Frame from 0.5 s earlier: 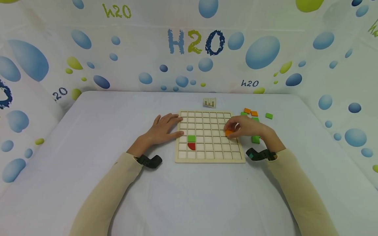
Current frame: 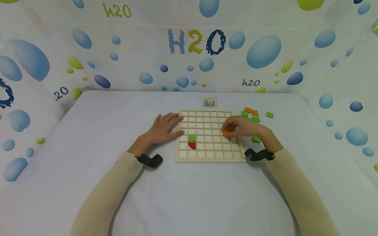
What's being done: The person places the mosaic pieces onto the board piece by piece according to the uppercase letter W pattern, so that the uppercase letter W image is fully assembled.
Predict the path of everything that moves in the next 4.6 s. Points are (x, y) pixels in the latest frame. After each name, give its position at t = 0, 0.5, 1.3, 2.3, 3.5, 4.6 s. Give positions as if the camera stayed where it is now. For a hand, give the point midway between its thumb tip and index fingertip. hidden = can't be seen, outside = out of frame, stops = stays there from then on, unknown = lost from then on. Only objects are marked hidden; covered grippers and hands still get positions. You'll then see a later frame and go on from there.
orange square tile: (226, 133) (222, 131) (215, 132) (201, 137) (190, 140) (190, 133)
right hand: (219, 134) (215, 133) (208, 133) (193, 139) (182, 141) (184, 133)

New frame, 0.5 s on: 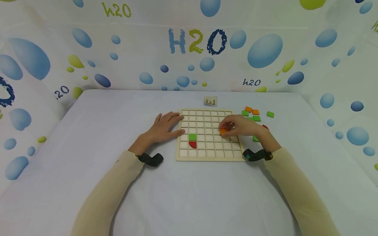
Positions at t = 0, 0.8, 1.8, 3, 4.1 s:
orange square tile: (223, 132) (217, 132) (202, 137) (191, 141) (191, 133)
right hand: (216, 133) (209, 133) (194, 139) (184, 142) (185, 134)

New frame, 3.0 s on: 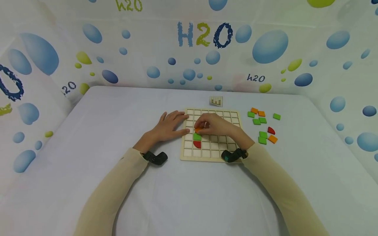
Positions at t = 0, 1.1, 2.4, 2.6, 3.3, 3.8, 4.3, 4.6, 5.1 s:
left hand: (184, 123) (185, 116) stops
right hand: (192, 130) (192, 123) (199, 122) (202, 121) (213, 120) (222, 119) (230, 117) (233, 116) (237, 115)

